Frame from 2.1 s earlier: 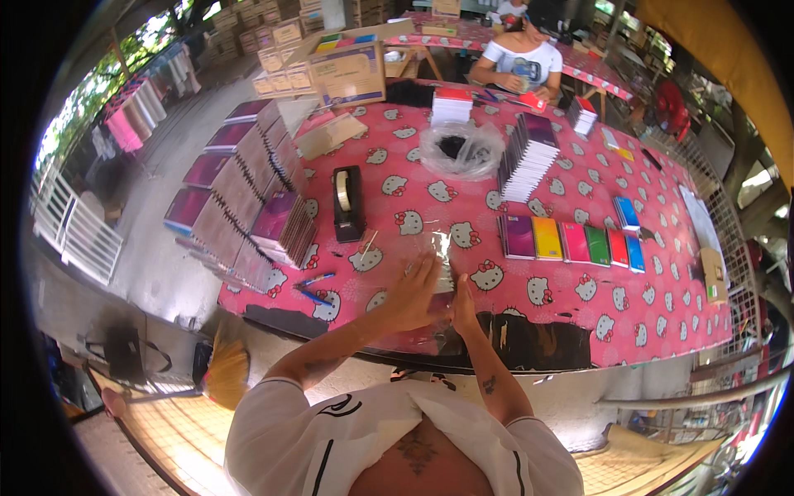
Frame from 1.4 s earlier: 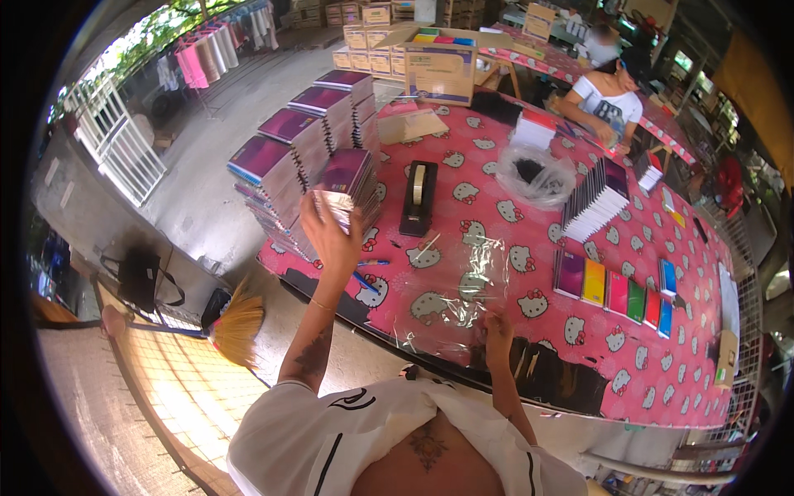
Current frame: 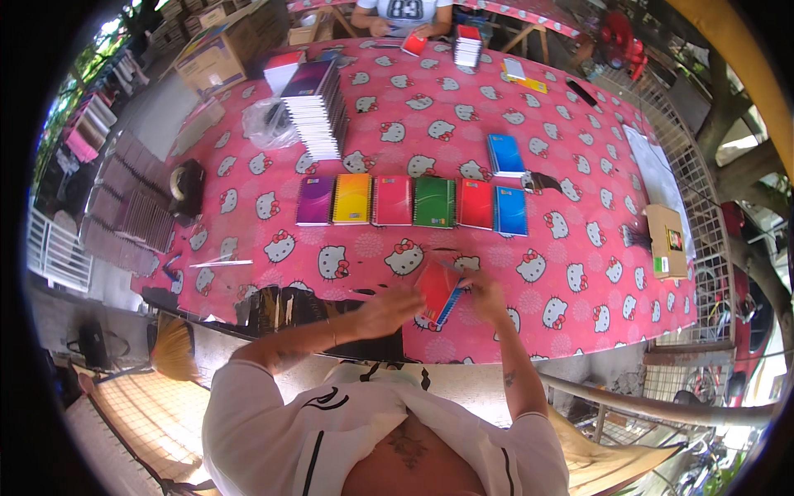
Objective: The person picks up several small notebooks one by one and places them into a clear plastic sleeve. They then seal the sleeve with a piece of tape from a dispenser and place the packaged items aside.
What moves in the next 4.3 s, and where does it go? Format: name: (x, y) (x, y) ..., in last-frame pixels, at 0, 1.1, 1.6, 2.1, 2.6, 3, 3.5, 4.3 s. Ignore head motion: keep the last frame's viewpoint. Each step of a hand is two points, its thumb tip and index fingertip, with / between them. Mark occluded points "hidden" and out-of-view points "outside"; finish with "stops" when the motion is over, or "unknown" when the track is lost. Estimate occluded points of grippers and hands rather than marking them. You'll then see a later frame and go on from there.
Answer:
red spiral notebook: (434, 286) (408, 295) (408, 295) (408, 295) (408, 295) (408, 295) hidden hidden
green spiral notebook: (433, 201) (440, 279) (427, 293) (413, 306) hidden hidden hidden hidden
pink spiral notebook: (392, 200) (391, 260) (432, 283) (438, 294) hidden hidden hidden hidden
blue spiral notebook: (511, 211) (511, 211) (455, 271) hidden hidden hidden hidden hidden
pink spiral notebook: hidden (390, 200) (390, 200) (394, 190) (430, 302) (430, 302) hidden hidden
pink spiral notebook: hidden hidden hidden (390, 206) (390, 206) (398, 186) (463, 292) (456, 302)
yellow spiral notebook: (352, 198) (352, 198) (352, 198) (352, 198) (348, 201) (352, 197) (440, 288) (437, 290)
purple spiral notebook: (316, 200) (316, 200) (316, 200) (316, 200) (316, 200) (316, 200) (316, 200) (417, 265)
left hand: (415, 308)/(426, 297) (386, 256)/(388, 247) (433, 302)/(449, 291) (383, 220)/(386, 201) (363, 230)/(362, 208) (330, 213)/(333, 210) (425, 320)/(437, 304) (398, 252)/(412, 243)
right hand: (472, 282)/(463, 274) (458, 269)/(446, 249) (466, 295)/(473, 268) (474, 260)/(472, 246) (419, 238)/(418, 220) (414, 205)/(413, 195) (460, 313)/(465, 301) (467, 293)/(467, 282)

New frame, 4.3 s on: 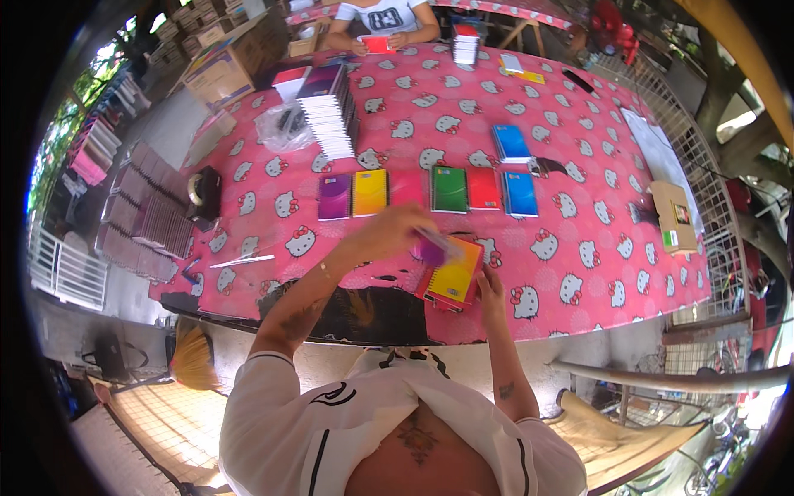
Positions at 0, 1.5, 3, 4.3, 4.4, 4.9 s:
clear plastic sleeve: (246, 270) (246, 270) (280, 255) (259, 253) stops
blue spiral notebook: hidden (345, 298) (253, 252) stops
purple spiral notebook: (435, 246) (330, 275) hidden hidden hidden hidden
left hand: (416, 235)/(429, 224) (350, 308)/(340, 266) (242, 243)/(251, 258) (239, 295)/(241, 293) stops
right hand: (484, 273)/(484, 265) (331, 304)/(363, 263) (292, 278)/(297, 243) (275, 298)/(275, 293) stops

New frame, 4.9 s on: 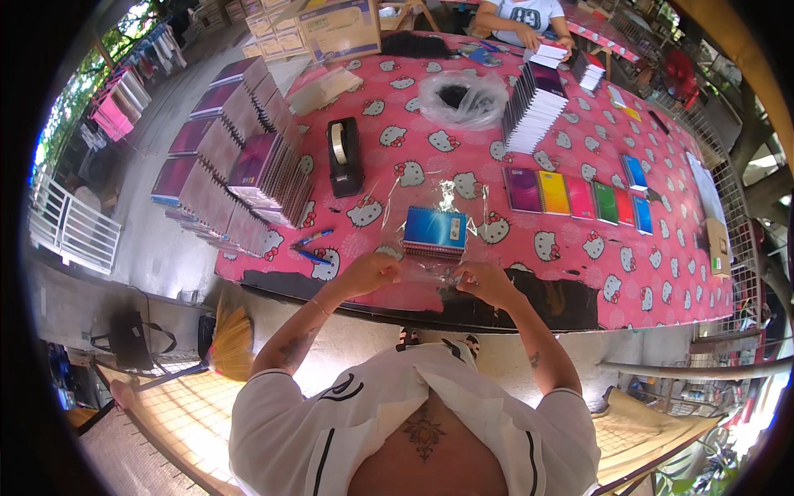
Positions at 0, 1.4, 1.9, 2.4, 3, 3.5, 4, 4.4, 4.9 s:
clear plastic sleeve: (434, 231) (449, 227) (482, 238) (586, 261) (587, 246) (488, 162) (457, 213) (464, 214) (449, 220)
blue spiral notebook: (435, 229) (437, 228) (424, 222) (421, 233) (421, 235) (419, 238) (411, 246) (425, 244) (429, 245)
left hand: (395, 276)/(399, 273) (426, 220)/(424, 229) (402, 223)/(402, 224) (409, 230)/(406, 230) (409, 232)/(398, 230) (408, 235)/(395, 235) (399, 242)/(389, 239) (415, 239)/(401, 240) (408, 246)/(391, 238)
right hand: (460, 286)/(459, 277) (469, 220)/(477, 215) (498, 221)/(501, 213) (597, 254)/(602, 247) (573, 252)/(578, 241) (472, 180)/(476, 162) (465, 277)/(465, 255) (472, 283)/(477, 260) (456, 251)/(456, 242)

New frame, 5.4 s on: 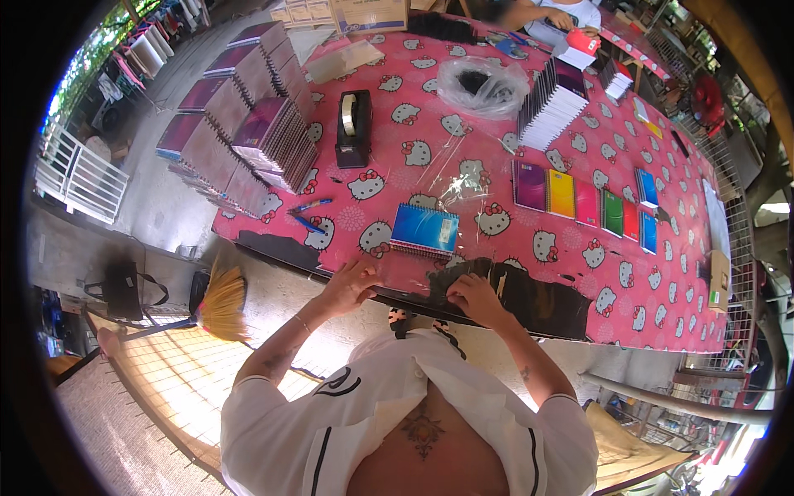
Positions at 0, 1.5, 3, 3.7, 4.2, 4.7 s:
clear plastic sleeve: (440, 211) (452, 204) (429, 233) (414, 231) (418, 233) (440, 243)
left hand: (375, 284)/(380, 269) (431, 183)/(439, 169) (412, 234)/(418, 224) (380, 211)/(377, 203) (397, 214)/(386, 194) (424, 222)/(427, 221)
right hand: (454, 289)/(454, 283) (408, 265)/(413, 238) (458, 217)/(465, 197) (424, 252)/(428, 224) (432, 234)/(432, 223) (404, 283)/(411, 259)

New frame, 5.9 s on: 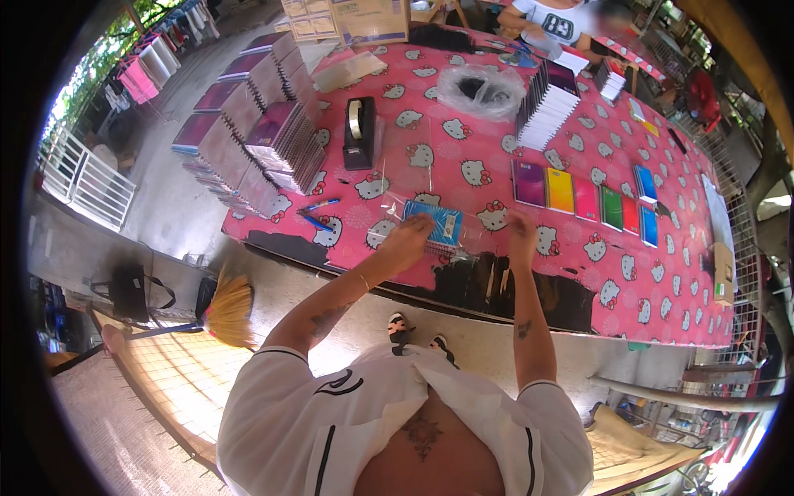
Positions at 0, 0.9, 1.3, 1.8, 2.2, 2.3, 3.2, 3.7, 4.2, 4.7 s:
clear plastic sleeve: (434, 228) (426, 228) (420, 225) (423, 226) (423, 222) (424, 223) (453, 215) stops
left hand: (420, 239)/(430, 223) (352, 153)/(354, 155) (345, 159)/(344, 162) (348, 172)/(342, 174) (419, 234)/(401, 233) (415, 238)/(400, 232) (349, 148)/(345, 146) (361, 174)/(357, 172) (423, 210)/(432, 204) (450, 208)/(447, 168)
right hand: (487, 227)/(495, 209) (435, 253)/(438, 238) (429, 254)/(433, 238) (429, 255)/(431, 238) (428, 254)/(431, 236) (427, 251)/(431, 229) (447, 234)/(452, 210) (432, 231)/(439, 208) (466, 231)/(479, 200) (453, 231)/(455, 205)

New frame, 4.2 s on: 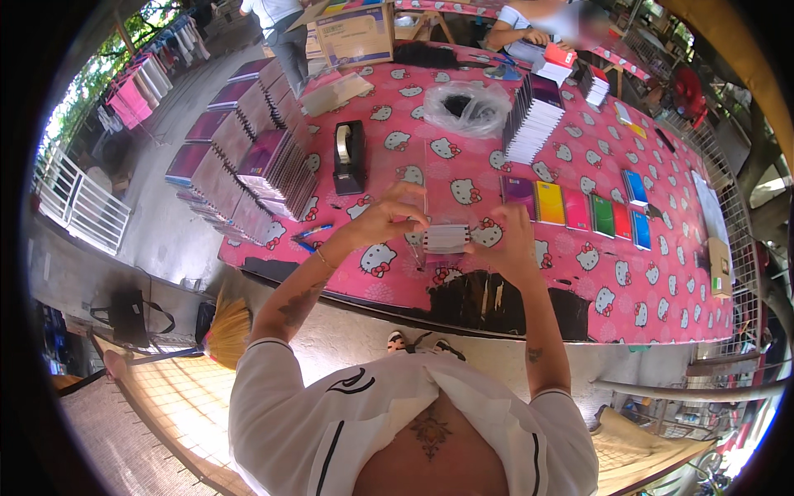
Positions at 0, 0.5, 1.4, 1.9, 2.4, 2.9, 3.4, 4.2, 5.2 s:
left hand: (418, 233)/(427, 226) (446, 229)/(441, 188) (439, 231)/(441, 201) (338, 170)/(337, 171) (347, 185)/(342, 183) (435, 221)/(430, 225) (461, 252)/(453, 214) (337, 170)/(334, 173) (330, 187)/(326, 185)
right hand: (461, 252)/(473, 221) (448, 251)/(450, 225) (453, 237)/(459, 213) (448, 237)/(456, 214) (450, 239)/(460, 216) (446, 234)/(457, 213) (446, 275)/(435, 273) (448, 249)/(456, 221) (447, 255)/(459, 230)

